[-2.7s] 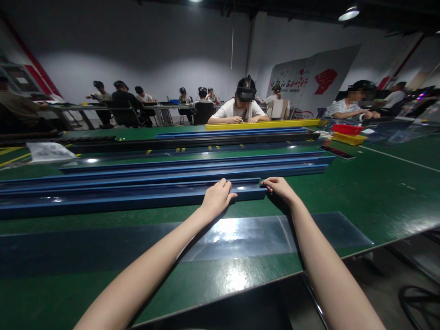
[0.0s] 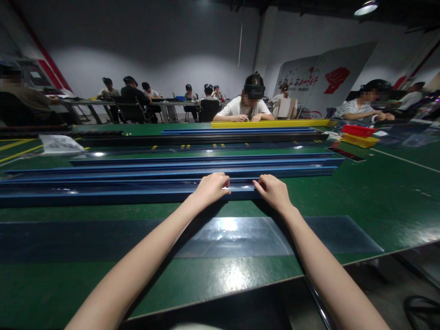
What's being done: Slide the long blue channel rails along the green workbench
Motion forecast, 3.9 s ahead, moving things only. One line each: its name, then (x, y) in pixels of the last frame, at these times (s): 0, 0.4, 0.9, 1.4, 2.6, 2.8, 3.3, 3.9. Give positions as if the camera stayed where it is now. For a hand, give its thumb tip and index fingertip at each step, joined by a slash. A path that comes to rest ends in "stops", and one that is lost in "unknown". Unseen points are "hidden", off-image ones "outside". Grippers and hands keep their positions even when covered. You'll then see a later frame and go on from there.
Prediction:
left hand: (230, 191)/(227, 189) (229, 192)/(227, 191) (229, 192)/(226, 192) (230, 192)/(226, 192) (215, 196)/(214, 193) stops
right hand: (255, 182)/(260, 188) (254, 182)/(259, 188) (254, 182)/(259, 189) (253, 182)/(259, 189) (242, 181)/(248, 189) (234, 180)/(239, 188) (232, 180)/(235, 187) (239, 178)/(242, 187)

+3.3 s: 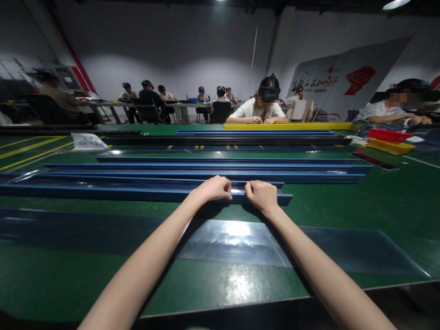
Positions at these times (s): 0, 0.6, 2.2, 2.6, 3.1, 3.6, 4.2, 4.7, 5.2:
right hand: (248, 183)/(250, 190) (255, 182)/(257, 191) (271, 180)/(273, 189) (271, 180)/(272, 189) (271, 180)/(272, 189) (271, 180)/(272, 189) (271, 180)/(272, 189) (265, 181)/(268, 190) (251, 184)/(255, 192)

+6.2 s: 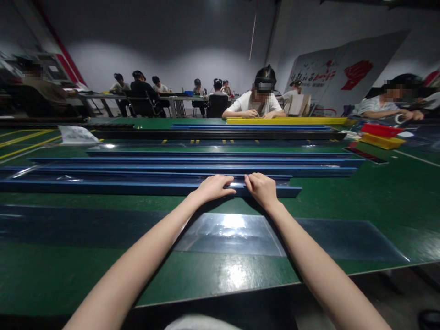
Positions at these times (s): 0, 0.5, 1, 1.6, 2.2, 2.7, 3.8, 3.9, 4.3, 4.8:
left hand: (236, 192)/(229, 190) (236, 192)/(229, 190) (236, 192)/(229, 189) (236, 192)/(229, 189) (236, 192)/(229, 189) (236, 192)/(229, 189) (236, 192)/(229, 189) (236, 192)/(230, 189) (234, 193)/(228, 189) (227, 193)/(224, 188)
right hand: (246, 176)/(250, 185) (244, 177)/(248, 185) (245, 175)/(250, 185) (262, 172)/(255, 170) (266, 177)/(261, 172) (265, 177)/(263, 168) (243, 183)/(242, 172) (242, 185)/(242, 174) (239, 191)/(244, 190) (242, 189)/(246, 191)

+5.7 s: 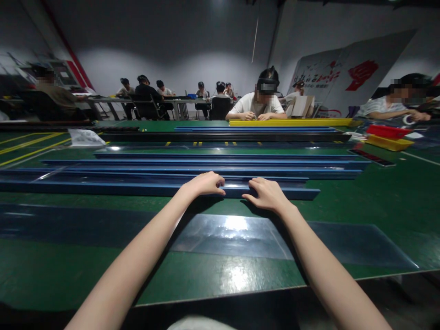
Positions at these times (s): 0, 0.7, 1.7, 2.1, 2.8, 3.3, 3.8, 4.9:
right hand: (244, 195)/(251, 191) (249, 191)/(255, 191) (255, 192)/(261, 192) (255, 191)/(261, 191) (255, 191)/(261, 191) (253, 192)/(256, 189) (248, 192)/(253, 188) (246, 190)/(254, 190)

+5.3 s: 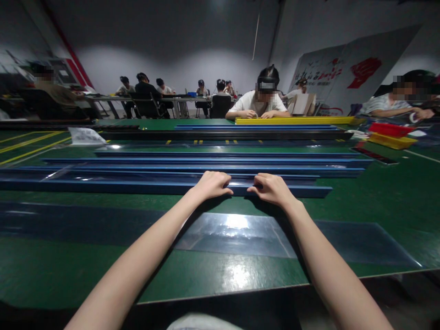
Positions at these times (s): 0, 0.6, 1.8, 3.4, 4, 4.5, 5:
long blue channel rail: (176, 185) (181, 186) (182, 185) (185, 185) stops
right hand: (248, 188)/(256, 189) (260, 188)/(268, 189) (247, 190)/(255, 190) (260, 189)/(269, 190) stops

